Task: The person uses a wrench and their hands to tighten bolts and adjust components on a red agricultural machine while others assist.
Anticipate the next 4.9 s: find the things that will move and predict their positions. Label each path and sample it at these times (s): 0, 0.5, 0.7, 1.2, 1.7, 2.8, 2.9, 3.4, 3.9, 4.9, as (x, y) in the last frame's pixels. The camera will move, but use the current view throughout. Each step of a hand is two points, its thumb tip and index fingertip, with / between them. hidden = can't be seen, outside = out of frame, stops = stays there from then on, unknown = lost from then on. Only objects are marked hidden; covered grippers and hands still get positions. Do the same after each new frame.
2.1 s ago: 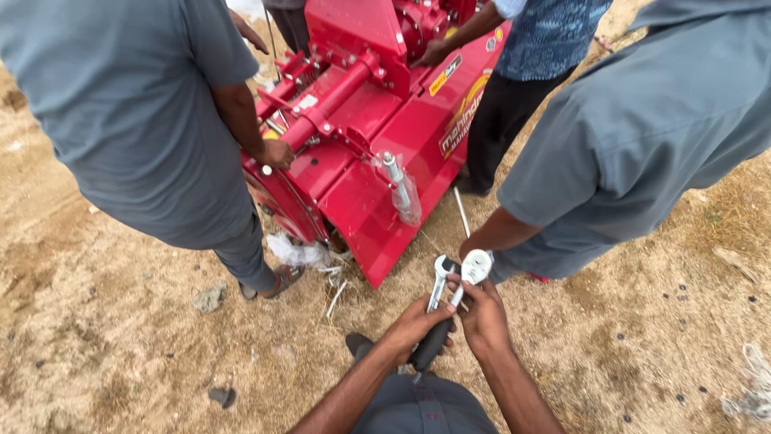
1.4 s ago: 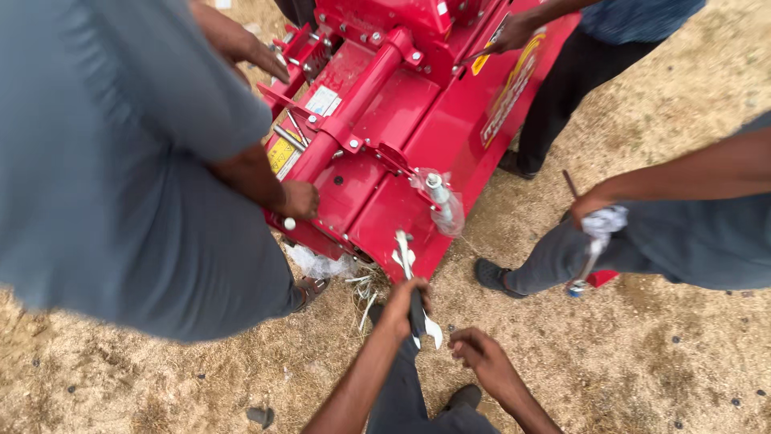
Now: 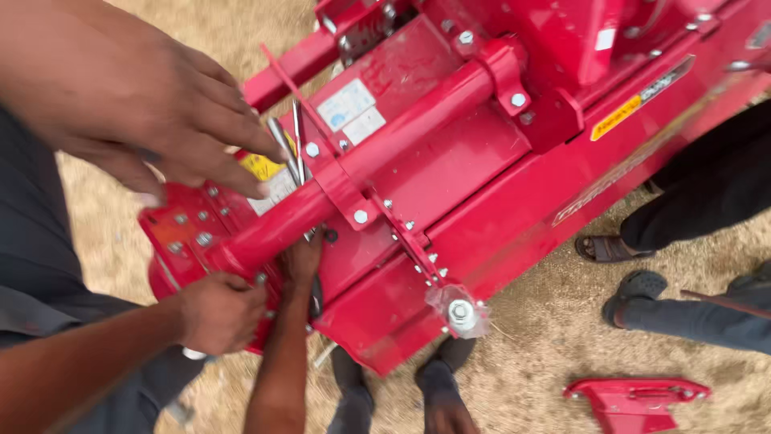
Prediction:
black-handled ratchet and open-ended spanner bunch: (312, 263) (311, 229) (294, 235) stops
left hand: (324, 224)/(303, 212) (332, 226)/(316, 209) (349, 232)/(347, 217) (306, 151)/(307, 151) (306, 145)/(308, 156) (380, 171)/(416, 152) (503, 225)/(522, 197) (544, 320)/(529, 234) (597, 423)/(540, 295) outside/(537, 319)
right hand: (431, 400)/(432, 392) (402, 207)/(397, 190) (399, 205)/(396, 189) (401, 214)/(398, 204) (403, 214)/(400, 203) (495, 209)/(498, 167) (531, 229)/(538, 174) outside/(636, 391) outside outside

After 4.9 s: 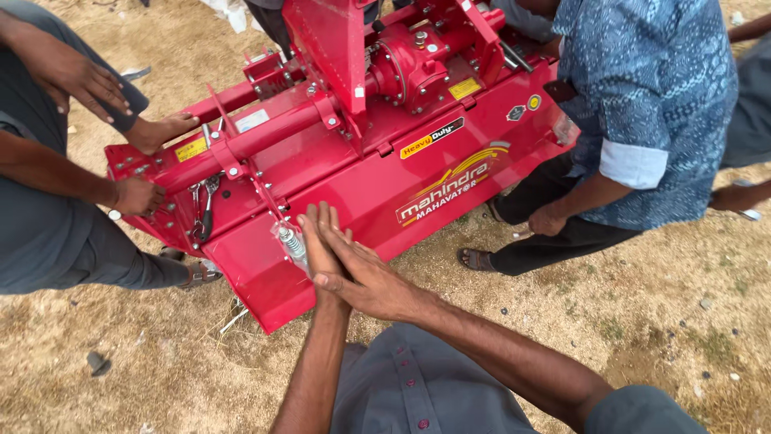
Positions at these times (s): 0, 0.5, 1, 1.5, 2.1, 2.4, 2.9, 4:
long silver ring spanner: hidden hidden hidden (418, 222) (418, 222) (398, 197) stops
left hand: (300, 222)/(311, 205) (313, 232)/(328, 210) (301, 205)/(319, 191) (252, 184)/(276, 171) (355, 229)/(349, 234) (383, 192)/(395, 193) (369, 171)/(374, 170) (375, 167)/(378, 167)
right hand: (320, 280)/(331, 224) (332, 273)/(339, 216) (323, 269)/(334, 207) (298, 252)/(301, 212) (415, 184)/(413, 170) (404, 197)/(399, 198) (387, 195)/(389, 195) (397, 199)/(398, 196)

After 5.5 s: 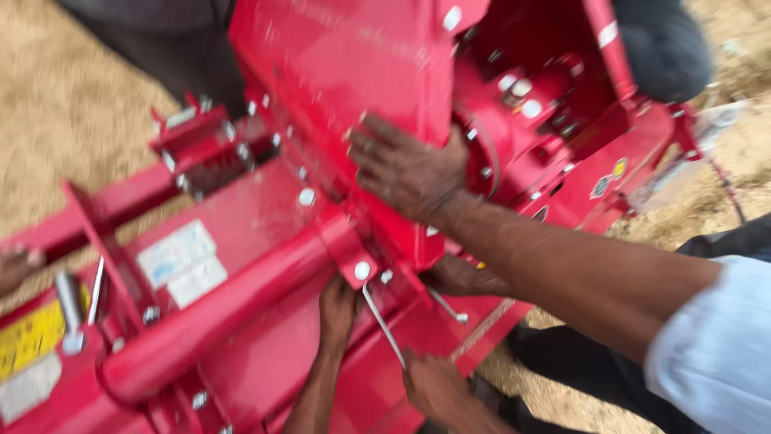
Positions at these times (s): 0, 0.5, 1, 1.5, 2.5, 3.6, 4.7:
long silver ring spanner: (392, 340) (401, 319) (394, 269) (399, 239) (398, 209) (405, 224) (394, 264)
left hand: (356, 275)/(365, 278) (344, 263)/(354, 273) (364, 202)/(364, 192) (355, 184)/(360, 178) (359, 190)/(365, 187) (365, 181)/(366, 174) (369, 188)/(370, 182)
right hand: (411, 372)/(413, 359) (421, 349)/(406, 320) (403, 301)/(402, 274) (435, 263)/(412, 257) (413, 222)/(426, 214) (437, 262)/(437, 249) (403, 311)/(409, 305)

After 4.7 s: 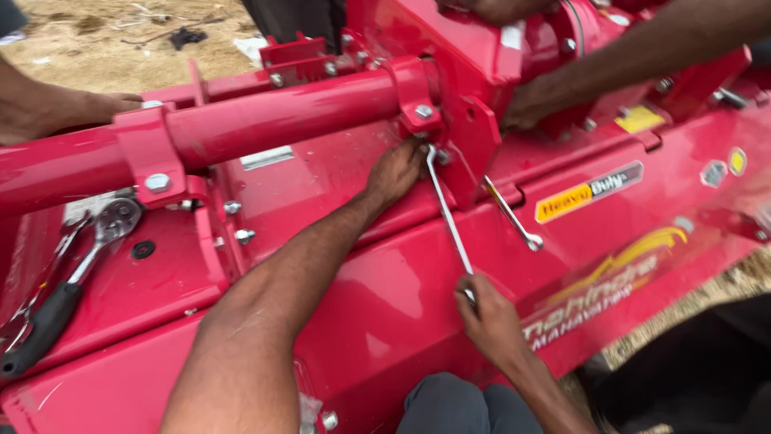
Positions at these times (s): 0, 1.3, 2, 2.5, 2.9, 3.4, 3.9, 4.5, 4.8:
long silver ring spanner: (451, 224) (455, 121) (477, 131) (465, 190) (444, 216) (433, 99) (450, 229) (462, 133) (447, 228)
left hand: (424, 147)/(424, 149) (415, 155)/(415, 155) (419, 151)/(418, 151) (415, 156)/(414, 155) (406, 145)/(404, 141) (408, 152)/(408, 147) (416, 146)/(413, 142) (417, 145)/(417, 147) (419, 145)/(419, 143)
right hand: (460, 288)/(469, 281) (480, 98)/(506, 105) (508, 122)/(515, 119) (478, 212)/(483, 218) (456, 282)/(461, 271) (437, 15)/(462, 25) (463, 294)/(468, 288) (491, 126)/(500, 130) (455, 293)/(459, 286)

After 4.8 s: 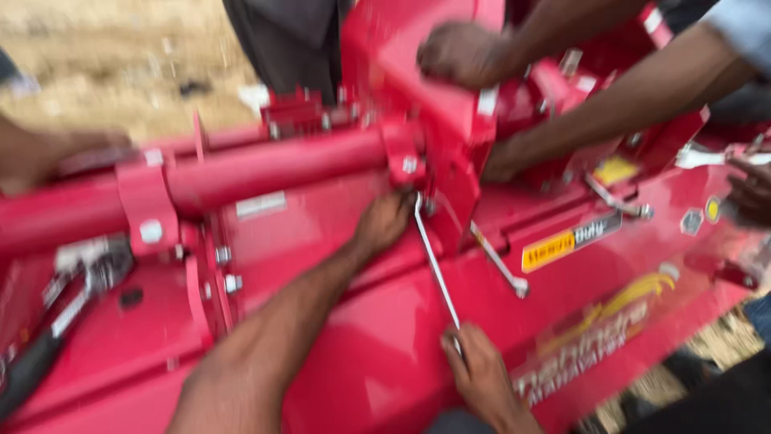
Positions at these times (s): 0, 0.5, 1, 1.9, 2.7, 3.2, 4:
long silver ring spanner: (437, 272) (429, 156) (434, 205) (444, 238) (437, 213) (421, 265) (437, 245)
left hand: (409, 194)/(410, 192) (402, 193)/(400, 191) (393, 196)/(396, 193) (392, 197)/(394, 194) (390, 199)/(392, 208) (392, 194)/(392, 191) (395, 207)/(396, 206)
right hand: (446, 338)/(450, 331) (445, 113)/(463, 117) (452, 215)/(465, 207) (464, 270)/(470, 271) (458, 234)/(470, 226) (432, 322)/(453, 292) (447, 279)/(456, 281)

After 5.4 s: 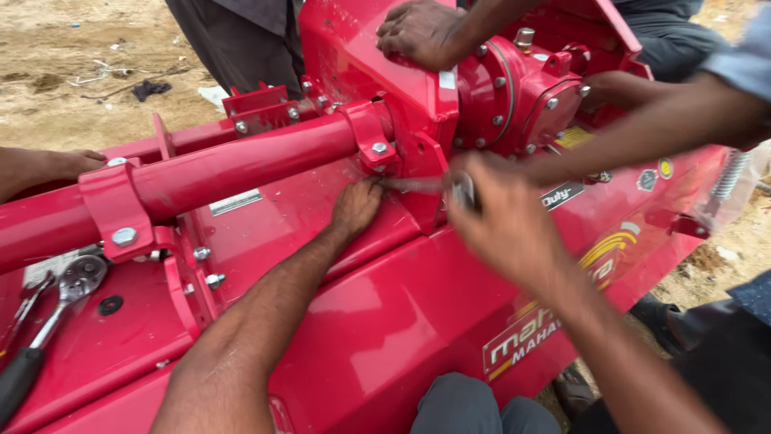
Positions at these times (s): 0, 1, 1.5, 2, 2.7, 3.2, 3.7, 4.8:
long silver ring spanner: (419, 186) (424, 243) (420, 253) (410, 161) (411, 243) (419, 184) (417, 256) (416, 250)
right hand: (449, 204)/(459, 181) (441, 306)/(445, 299) (433, 321)/(433, 310) (427, 136)/(436, 117) (421, 310)/(428, 304) (429, 184)/(442, 176) (429, 318)/(433, 312) (425, 315)/(431, 309)

